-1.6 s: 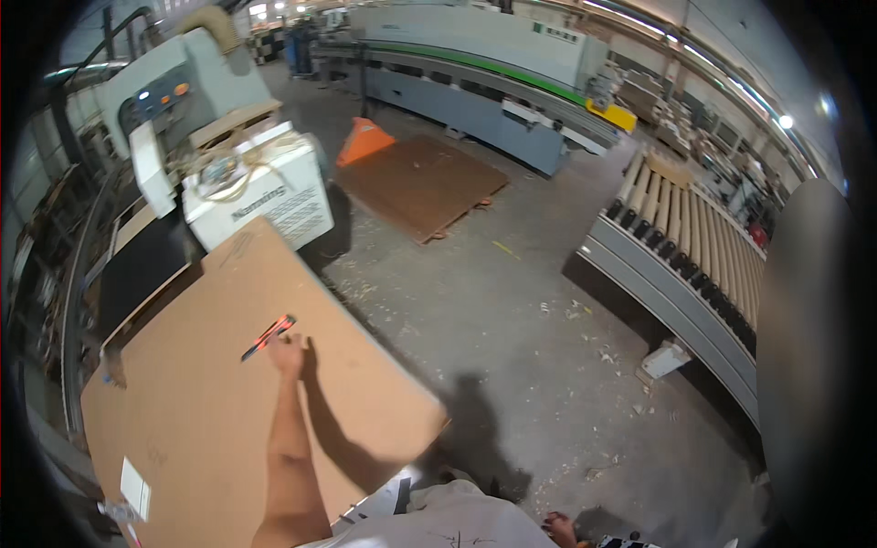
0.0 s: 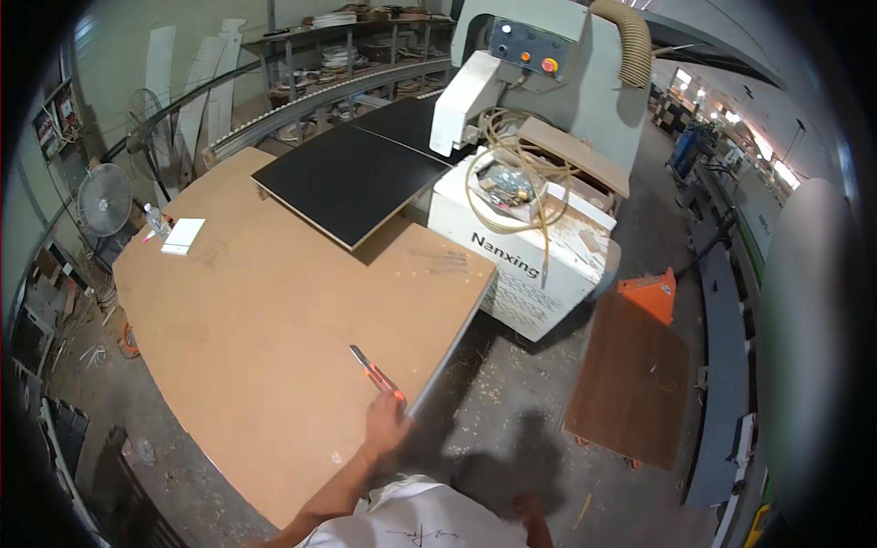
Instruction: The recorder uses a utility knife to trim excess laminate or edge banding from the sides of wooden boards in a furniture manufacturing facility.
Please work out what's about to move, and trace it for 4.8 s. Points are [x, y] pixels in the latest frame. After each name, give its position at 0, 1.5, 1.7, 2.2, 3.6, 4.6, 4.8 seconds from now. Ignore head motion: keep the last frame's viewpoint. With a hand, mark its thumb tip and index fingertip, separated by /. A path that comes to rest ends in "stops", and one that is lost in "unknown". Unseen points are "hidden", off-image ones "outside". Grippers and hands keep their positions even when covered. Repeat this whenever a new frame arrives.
orange and black utility knife: [380, 379] [310, 367] [299, 355] [278, 382] [284, 414] [298, 327] [283, 349]
black laminated board: [345, 179] [328, 217] [321, 226] [312, 254] [321, 254] stops
black laminated board: [411, 122] [411, 122] [411, 122] [411, 122] [380, 147] [329, 236] [317, 258]
left hand: [410, 421]/[399, 401] [333, 364]/[330, 367] [314, 347]/[315, 350] [294, 365]/[296, 367] [301, 409]/[305, 409] [331, 331]/[322, 328] [315, 352]/[305, 351]
right hand: [516, 497]/[512, 496] [393, 227]/[393, 230] [393, 245]/[396, 250] [378, 295]/[379, 304] [393, 215]/[391, 219] [394, 256]/[393, 261] [382, 279]/[386, 286]

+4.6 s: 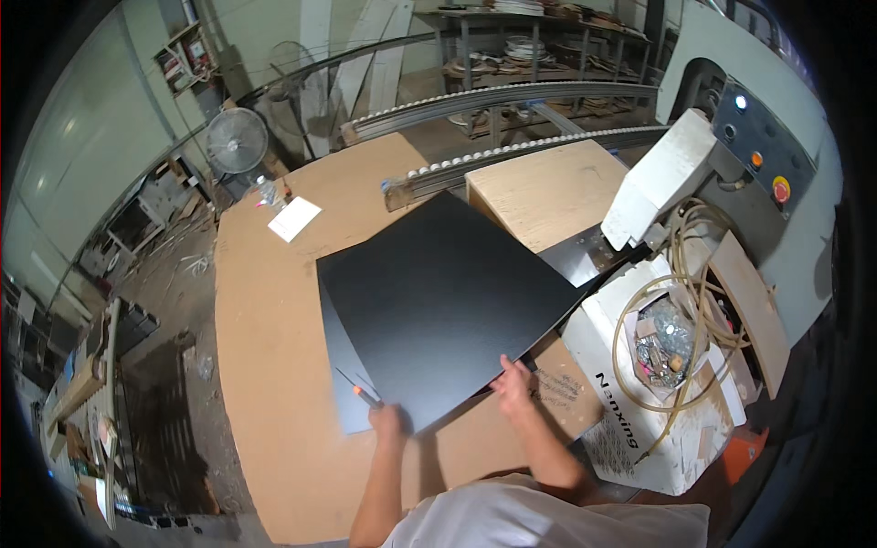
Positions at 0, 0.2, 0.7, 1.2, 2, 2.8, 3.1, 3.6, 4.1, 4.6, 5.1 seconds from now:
orange and black utility knife: [362, 393] [338, 406] [316, 407] [318, 441] [330, 440] [312, 456] [313, 453] [298, 430] [300, 440] [302, 449] [301, 454]
black laminated board: [438, 304] [417, 321] [421, 329] [413, 323] stops
left hand: [395, 408]/[388, 402] [369, 421]/[360, 416] [343, 418]/[339, 419] [338, 457]/[335, 450] [348, 444]/[355, 443] [318, 466]/[318, 464] [312, 460]/[315, 462] [303, 451]/[312, 454] [305, 456]/[314, 461] stops
right hand: [503, 358]/[501, 359] [478, 376]/[480, 382] [463, 402]/[463, 412] [496, 429]/[494, 437] [518, 427]/[517, 435] [527, 424]/[524, 435] [528, 424]/[524, 435] [518, 429]/[509, 439] [512, 430]/[504, 439] [513, 433]/[508, 437] [514, 402]/[509, 410]

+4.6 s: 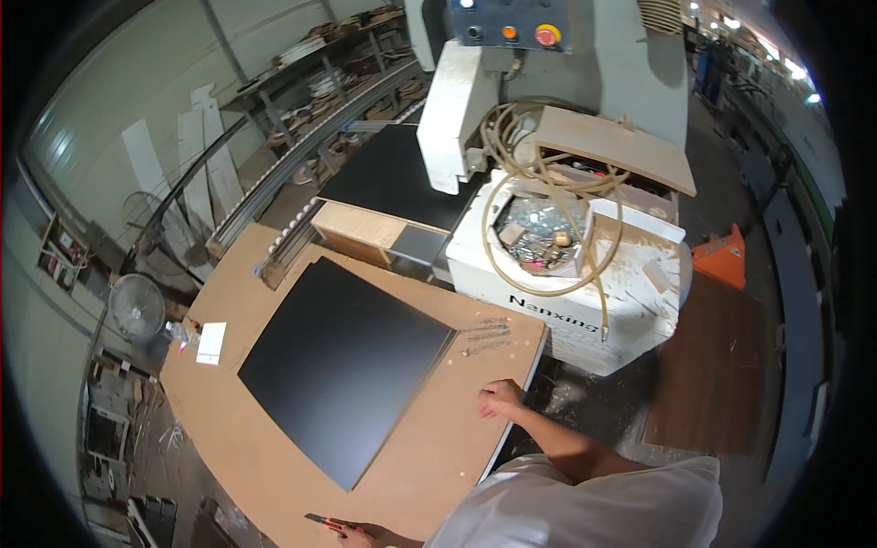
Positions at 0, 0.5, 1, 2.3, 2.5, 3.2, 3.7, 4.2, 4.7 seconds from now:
orange and black utility knife: [334, 525] [336, 529] [326, 437] [336, 460] [340, 486] [302, 494] [386, 473] [408, 471] [413, 494]
black laminated board: [391, 178] [391, 178] [370, 226] [338, 355] [341, 372] [334, 373] stops
left hand: [340, 525]/[346, 525] [344, 528]/[345, 526] [343, 431]/[348, 428] [358, 453]/[358, 462] [359, 487]/[360, 488] [321, 495]/[317, 493] [395, 471]/[404, 473] [411, 469]/[426, 463] [422, 493]/[440, 490]
right hand: [481, 396]/[480, 402] [458, 371]/[459, 380] [421, 267]/[421, 276] [407, 342]/[410, 348] [415, 388]/[424, 397] [421, 409]/[431, 414] [439, 412]/[443, 415] [442, 481]/[442, 479] [433, 482]/[435, 485]

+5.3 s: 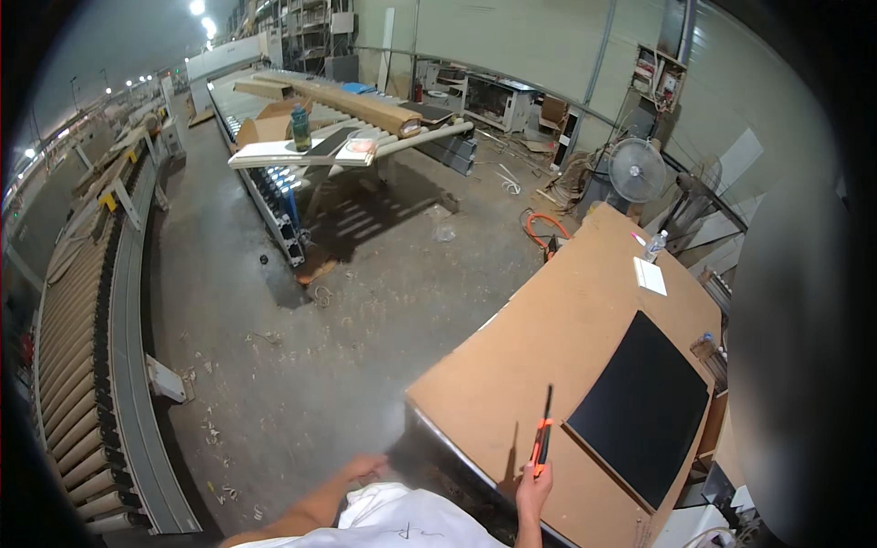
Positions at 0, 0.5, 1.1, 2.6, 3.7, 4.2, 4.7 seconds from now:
orange and black utility knife: [541, 438] [491, 424] [509, 438] [492, 438] [476, 440] [481, 441] [485, 443]
black laminated board: hidden hidden [760, 402] [760, 402] [737, 412] [708, 323] [676, 328]
left hand: [384, 459]/[385, 470] [289, 462]/[294, 464] [300, 357]/[297, 360] [559, 279]/[557, 286] [710, 432]/[705, 436] [630, 361]/[625, 366] [575, 347]/[568, 353]
right hand: [533, 464]/[532, 466] [488, 443]/[495, 453] [493, 443]/[487, 459] [473, 423]/[456, 422] [472, 417]/[454, 416] [470, 423]/[454, 422] [472, 425]/[456, 424]

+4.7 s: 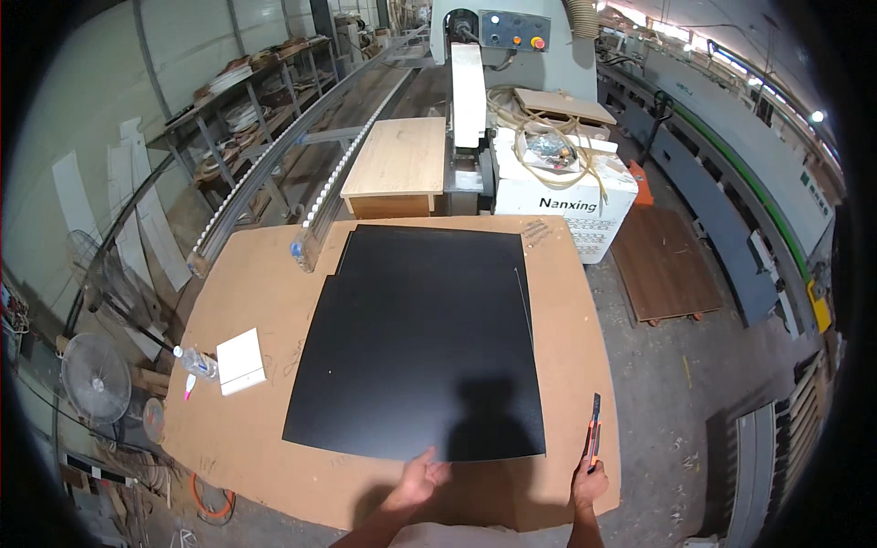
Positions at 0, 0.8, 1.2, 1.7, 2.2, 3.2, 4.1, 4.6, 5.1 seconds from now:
orange and black utility knife: [592, 437] [601, 352] [595, 347] stops
black laminated board: hidden hidden hidden hidden hidden hidden hidden [586, 355] [599, 416]
black laminated board: [418, 342] [441, 293] [441, 283] [444, 330] [456, 473] [433, 507] outside outside [726, 502]
left hand: [432, 451]/[437, 451] [321, 338]/[300, 335] [335, 337]/[315, 331] [338, 408]/[326, 406] [350, 510]/[338, 510] outside [333, 530]/[339, 522] [358, 517]/[363, 487] [368, 514]/[366, 487]
right hand: [588, 459]/[593, 467] [609, 369]/[605, 384] [526, 325]/[537, 328] [527, 343]/[544, 340] [549, 419]/[559, 410] [571, 457]/[572, 460] [592, 446]/[591, 442] [736, 443]/[716, 420] [735, 441]/[726, 400]

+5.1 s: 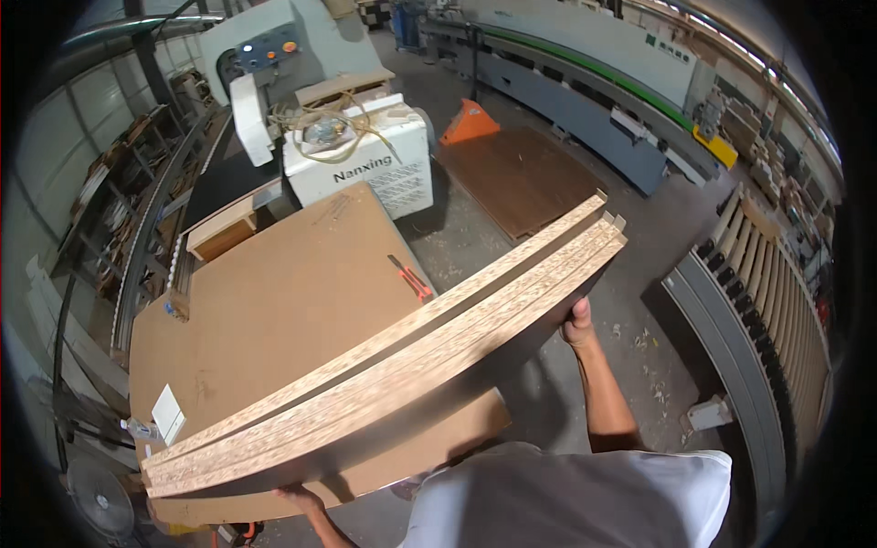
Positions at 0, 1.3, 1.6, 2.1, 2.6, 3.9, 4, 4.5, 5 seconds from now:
orange and black utility knife: [412, 279] [412, 279] [412, 279] [412, 279] [412, 279] [686, 268] [684, 271] [677, 257] [680, 245]
black laminated board: [418, 400] [450, 422] [511, 375] [465, 358] [534, 374] [536, 365] [538, 364] [537, 353] [533, 343]
left hand: [270, 491]/[268, 471] [251, 511]/[175, 506] [483, 351]/[397, 286] [520, 349]/[426, 318] [539, 383]/[448, 375] [531, 363]/[441, 356] [531, 362]/[442, 357] [530, 360]/[437, 357] [531, 350]/[435, 335]
right hand: [582, 309]/[557, 269] [627, 261]/[563, 197] [665, 248]/[558, 205] [634, 336]/[520, 278] [392, 277]/[390, 259] [688, 293]/[692, 255] [688, 293]/[692, 255] [682, 277]/[686, 246] [679, 262]/[679, 240]

